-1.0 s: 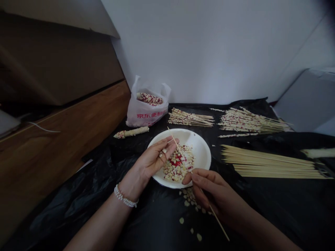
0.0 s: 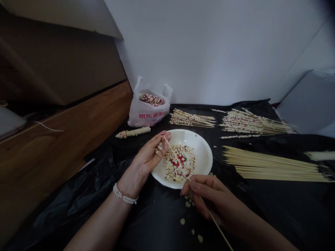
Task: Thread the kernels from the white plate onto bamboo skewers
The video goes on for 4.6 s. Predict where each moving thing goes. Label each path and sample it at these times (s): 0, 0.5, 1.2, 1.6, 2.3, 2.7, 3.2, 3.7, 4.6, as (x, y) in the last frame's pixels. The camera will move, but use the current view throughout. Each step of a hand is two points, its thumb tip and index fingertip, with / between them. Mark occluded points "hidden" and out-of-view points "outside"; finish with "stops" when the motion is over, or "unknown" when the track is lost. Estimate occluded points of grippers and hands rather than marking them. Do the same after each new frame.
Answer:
bamboo skewer with kernels: (193, 188) (193, 188) (193, 188) (195, 185) (194, 181) (195, 181) (197, 177) (196, 179) (194, 187)
handful of corn kernels: (159, 148) (160, 148) (160, 149) (159, 148) (160, 149) (160, 150) (171, 160) (167, 157) (164, 163)
left hand: (164, 139)/(165, 131) (165, 139)/(166, 131) (164, 137)/(166, 131) (165, 138)/(166, 132) (164, 137)/(166, 134) (165, 137)/(167, 135) (181, 149)/(183, 148) (176, 160)/(181, 142) (176, 147)/(180, 146)
right hand: (189, 181)/(182, 194) (189, 181)/(181, 193) (188, 180)/(181, 193) (189, 180)/(182, 194) (190, 179)/(183, 191) (190, 178)/(182, 190) (194, 174)/(185, 181) (192, 175)/(184, 184) (190, 179)/(184, 188)

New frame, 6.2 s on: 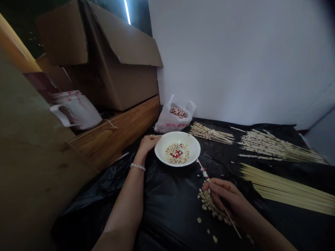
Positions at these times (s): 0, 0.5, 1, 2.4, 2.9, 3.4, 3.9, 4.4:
bamboo skewer with kernels: (214, 189) (214, 185) (227, 172) (227, 165) (223, 166) (223, 166) (215, 173) (216, 172)
white plate of kernels: (177, 149) (179, 148) (189, 153) (207, 158) stops
handful of corn kernels: hidden hidden hidden (202, 159) (201, 162) (200, 156) (192, 153) (192, 151)
left hand: (161, 135)/(159, 141) (172, 134)/(171, 140) (173, 143)/(170, 150) (208, 150)/(209, 148) (210, 151)/(212, 150) (207, 148)/(208, 146) (197, 143)/(198, 141) (196, 143)/(197, 139)
right hand: (209, 182)/(203, 191) (211, 180)/(205, 188) (223, 166)/(216, 174) (225, 164)/(220, 172) (228, 171)/(221, 172) (224, 168)/(218, 176) (219, 181)/(214, 194) (221, 181)/(215, 190)

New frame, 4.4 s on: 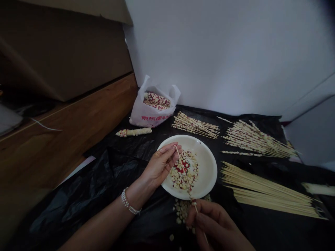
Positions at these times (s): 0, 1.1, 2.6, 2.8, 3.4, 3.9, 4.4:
bamboo skewer with kernels: (193, 198) (192, 200) (192, 199) (192, 199) (192, 199) (200, 199) (205, 191)
handful of corn kernels: (169, 161) (170, 161) (168, 160) (168, 159) (169, 162) (178, 175) (179, 172)
left hand: (175, 149)/(176, 144) (175, 148)/(177, 143) (173, 142)/(177, 142) (173, 143)/(175, 143) (176, 148)/(177, 146) (190, 161)/(191, 162) (188, 162)/(191, 159)
right hand: (196, 216)/(188, 228) (194, 216)/(186, 226) (192, 205)/(184, 217) (192, 205)/(184, 217) (192, 205)/(184, 215) (198, 196)/(190, 205) (203, 191)/(195, 196)

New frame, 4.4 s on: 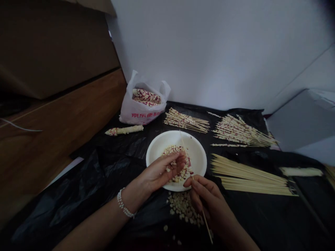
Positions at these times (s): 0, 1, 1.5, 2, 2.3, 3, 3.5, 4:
bamboo skewer with kernels: (194, 182) (191, 187) (183, 192) stops
handful of corn kernels: (171, 167) (166, 163) (160, 158) (159, 158) (158, 158) hidden hidden (159, 157)
left hand: (179, 156)/(181, 153) (175, 150)/(177, 149) (166, 146)/(169, 142) (166, 145)/(168, 140) (166, 145)/(167, 141) (166, 145)/(168, 141) (166, 145)/(168, 140) (164, 142)/(166, 140)
right hand: (193, 182)/(185, 187) (192, 198)/(185, 207) (184, 204)/(179, 217) (181, 206)/(176, 217) (179, 205)/(175, 218) (180, 206)/(175, 219) (184, 199)/(179, 212) (181, 197)/(177, 209)

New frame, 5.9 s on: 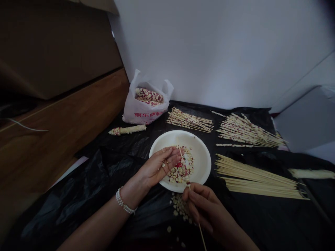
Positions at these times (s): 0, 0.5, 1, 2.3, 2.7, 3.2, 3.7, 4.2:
bamboo skewer with kernels: (190, 190) (184, 192) (181, 192) (182, 191) (184, 192) (185, 182) (181, 182) (181, 182)
handful of corn kernels: (165, 164) (161, 160) (160, 158) (161, 157) (164, 161) (168, 167) hidden hidden
left hand: (173, 151)/(175, 149) (167, 143)/(168, 140) (165, 141)/(166, 138) (164, 141)/(167, 140) (169, 144)/(171, 144) (177, 149)/(178, 148) (176, 148)/(183, 157) (178, 151)/(182, 162)
right hand: (188, 191)/(184, 200) (185, 203)/(181, 215) (183, 206)/(179, 217) (183, 200)/(178, 213) (184, 199)/(179, 211) (187, 194)/(179, 202) (183, 199)/(176, 209) (183, 198)/(178, 212)

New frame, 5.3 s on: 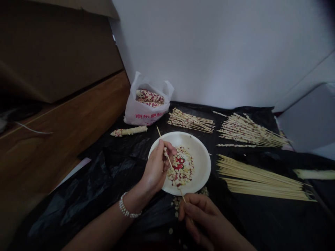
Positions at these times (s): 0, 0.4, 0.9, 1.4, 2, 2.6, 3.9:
bamboo skewer with kernels: (177, 182) (179, 181) (185, 180) (185, 175) (178, 182) (177, 187) (171, 197)
handful of corn kernels: (165, 152) (167, 155) (168, 158) (169, 161) (167, 158) (163, 159) (158, 152)
left hand: (163, 139)/(172, 148) (173, 148)/(177, 160) (174, 146)/(181, 155) (170, 149)/(175, 148) (172, 150)/(175, 144) (171, 150)/(172, 142) (163, 142)/(161, 135)
right hand: (183, 203)/(179, 220) (184, 199)/(180, 215) (189, 193)/(184, 206) (191, 192)/(180, 196) (184, 205)/(178, 224) (180, 211)/(175, 235) (175, 248)/(172, 248)

